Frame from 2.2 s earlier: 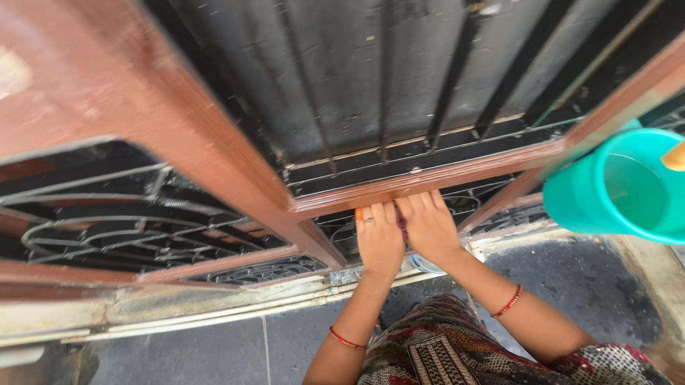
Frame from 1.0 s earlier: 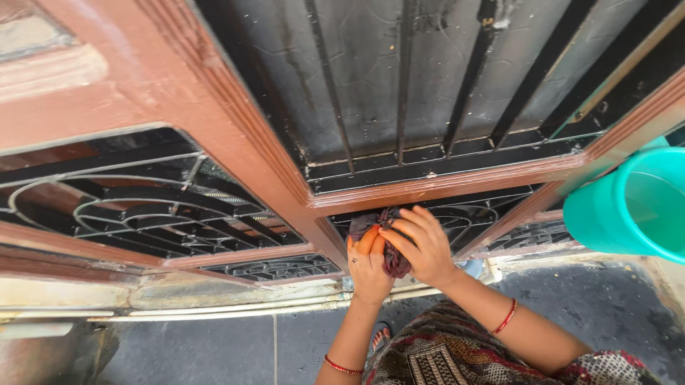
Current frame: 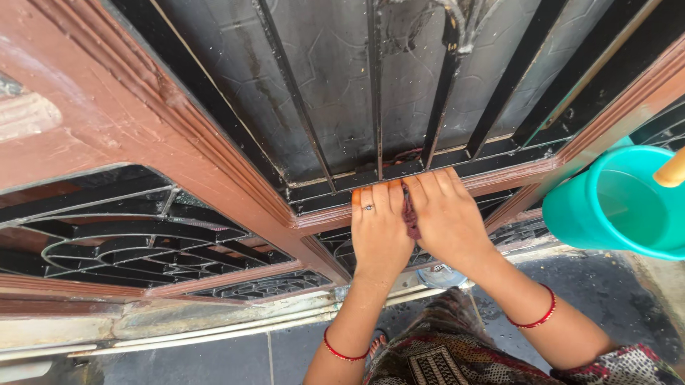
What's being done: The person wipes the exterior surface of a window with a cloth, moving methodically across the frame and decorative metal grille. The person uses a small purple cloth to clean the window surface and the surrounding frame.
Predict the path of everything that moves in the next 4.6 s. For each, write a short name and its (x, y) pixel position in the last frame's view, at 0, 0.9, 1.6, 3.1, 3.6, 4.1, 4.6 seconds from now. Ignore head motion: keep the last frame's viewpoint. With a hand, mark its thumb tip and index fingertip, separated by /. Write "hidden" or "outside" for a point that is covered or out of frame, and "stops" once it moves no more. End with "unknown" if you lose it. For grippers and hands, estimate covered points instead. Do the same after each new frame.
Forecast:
small purple cloth: (410, 212) (393, 218) (436, 209) (384, 186) (385, 194) stops
left hand: (406, 210)/(395, 174) (388, 213)/(375, 187) (428, 208)/(424, 173) (376, 188)/(366, 148) (385, 199)/(366, 161) (388, 199)/(370, 160) (383, 187)/(370, 152)
right hand: (414, 211)/(407, 168) (397, 216)/(387, 177) (434, 207)/(437, 165) (387, 186)/(386, 147) (387, 200)/(390, 156) (388, 202)/(389, 157) (389, 191)/(387, 160)

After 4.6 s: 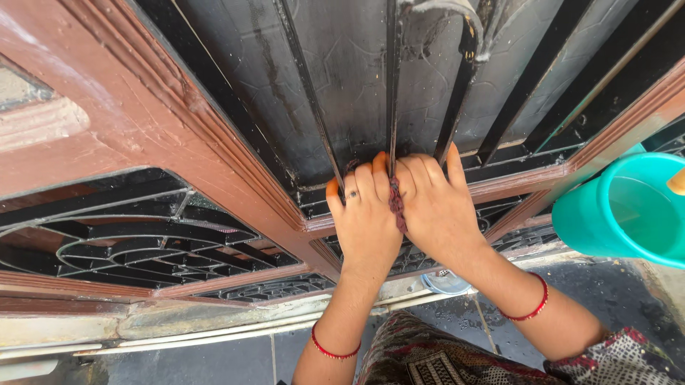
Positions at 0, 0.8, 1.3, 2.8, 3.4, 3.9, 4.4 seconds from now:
small purple cloth: (395, 197) (397, 197) (398, 206) (349, 203) (352, 216) (351, 207) (358, 218)
left hand: (393, 190)/(380, 155) (398, 187)/(380, 155) (393, 205)/(382, 169) (354, 202)/(336, 175) (361, 211)/(338, 176) (349, 196)/(337, 179) (370, 213)/(338, 181)
right hand: (399, 193)/(398, 163) (402, 201)/(399, 163) (402, 218)/(402, 180) (361, 214)/(352, 171) (366, 229)/(357, 181) (358, 210)/(349, 169) (371, 229)/(360, 194)

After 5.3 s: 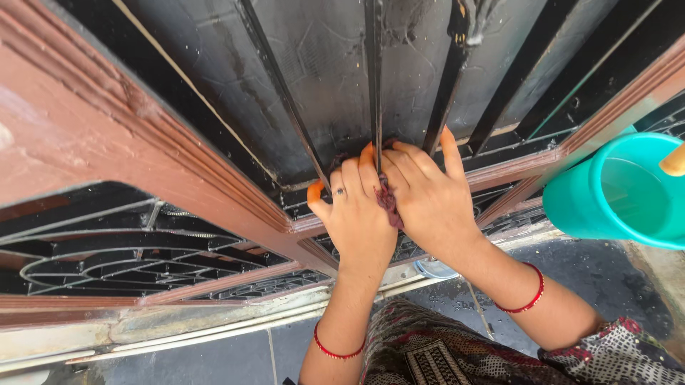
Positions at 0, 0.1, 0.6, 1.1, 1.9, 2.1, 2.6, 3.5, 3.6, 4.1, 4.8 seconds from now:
small purple cloth: (385, 195) (385, 196) (386, 200) (382, 194) (381, 192) (385, 198) (435, 195) (433, 197) (433, 193) (433, 198) (431, 190)
left hand: (386, 180)/(369, 146) (388, 181)/(369, 149) (392, 186)/(366, 148) (392, 187)/(366, 146) (382, 180)/(362, 148) (388, 182)/(364, 147) (436, 196)/(416, 159) (429, 193)/(413, 152) (430, 184)/(412, 144) (430, 191)/(415, 149) (428, 177)/(412, 138)
right hand: (393, 187)/(386, 154) (393, 186)/(386, 156) (395, 203)/(388, 160) (390, 195)/(383, 156) (392, 194)/(383, 155) (391, 199)/(384, 156) (433, 192)/(444, 157) (438, 197)/(436, 150) (434, 193)/(435, 144) (433, 194)/(435, 146) (428, 186)/(433, 141)

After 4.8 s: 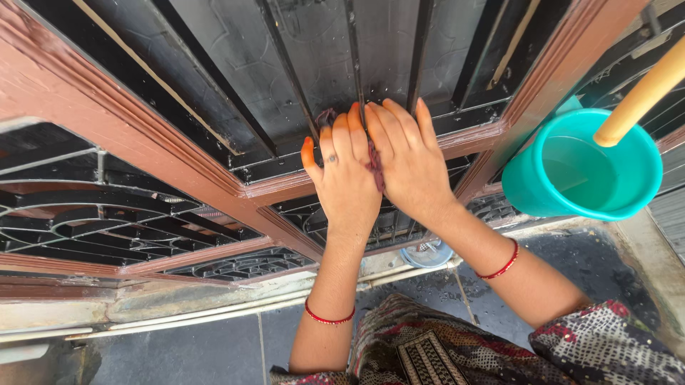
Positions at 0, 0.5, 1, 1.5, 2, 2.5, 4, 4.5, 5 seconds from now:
small purple cloth: (374, 158) (430, 143) (418, 145) (421, 137) (422, 136) (423, 126) (457, 99) (460, 106) (459, 111)
left hand: (373, 147)/(353, 107) (414, 161)/(411, 137) (420, 188)/(408, 120) (415, 130)/(402, 90) (417, 132)/(404, 96) (420, 142)/(403, 100) (454, 122)/(443, 87) (454, 140)/(446, 100) (457, 144)/(448, 103)
right hand: (372, 154)/(373, 109) (425, 143)/(432, 131) (417, 177)/(429, 117) (412, 142)/(420, 95) (416, 141)/(422, 101) (423, 154)/(431, 107) (463, 136)/(473, 93) (472, 139)/(476, 97) (470, 140)/(472, 98)

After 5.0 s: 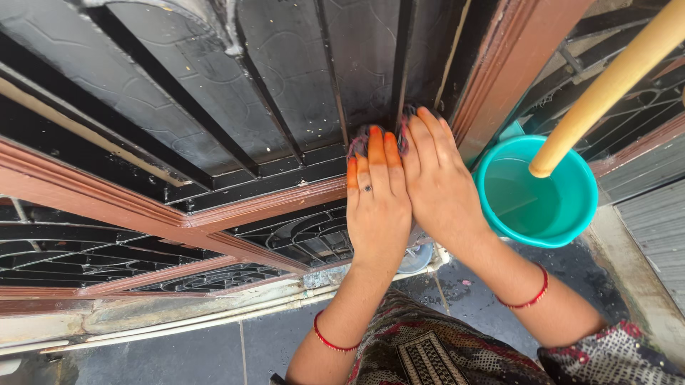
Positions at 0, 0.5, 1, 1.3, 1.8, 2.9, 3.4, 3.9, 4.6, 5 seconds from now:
small purple cloth: (396, 141) (399, 147) (405, 156) (371, 138) (252, 186) hidden hidden hidden (309, 211) (273, 224)
left hand: (398, 173)/(384, 134) (395, 184)/(391, 152) (398, 183)/(391, 148) (373, 182)/(368, 154) (256, 212)/(237, 183) (278, 228)/(263, 212) (326, 213)/(315, 198) (394, 204)/(386, 183) (310, 222)/(301, 204) (276, 227)/(263, 215)
right hand: (409, 170)/(408, 129) (404, 175)/(411, 147) (407, 182)/(413, 151) (379, 180)/(387, 148) (262, 213)/(257, 181) (283, 228)/(279, 210) (332, 215)/(329, 197) (399, 201)/(402, 186) (312, 224)/(313, 203) (281, 235)/(278, 214)

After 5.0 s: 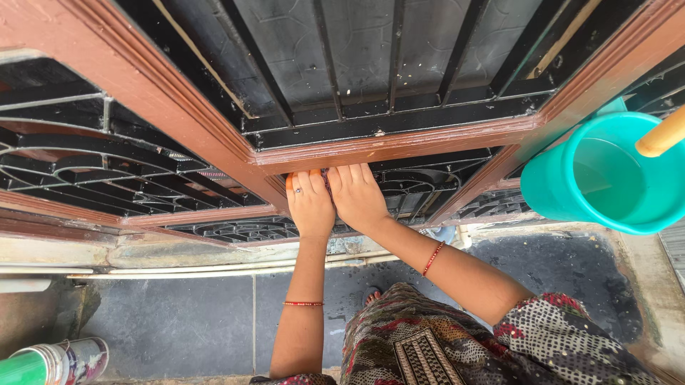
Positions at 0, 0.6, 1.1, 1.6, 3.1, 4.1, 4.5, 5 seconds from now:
small purple cloth: (325, 175) (395, 177) (348, 187) hidden hidden (384, 191) (386, 187) hidden
left hand: (326, 180)/(315, 166) (402, 191)/(388, 168) (366, 198)/(349, 183) (362, 194)/(355, 192) (352, 198)/(343, 188) (388, 202)/(369, 179) (377, 198)/(374, 180) (387, 194)/(375, 173)
right hand: (333, 188)/(334, 166) (405, 194)/(403, 170) (370, 207)/(363, 183) (352, 192)/(353, 189) (346, 197)/(346, 196) (399, 196)/(402, 175) (392, 185)/(391, 171) (394, 190)/(396, 171)

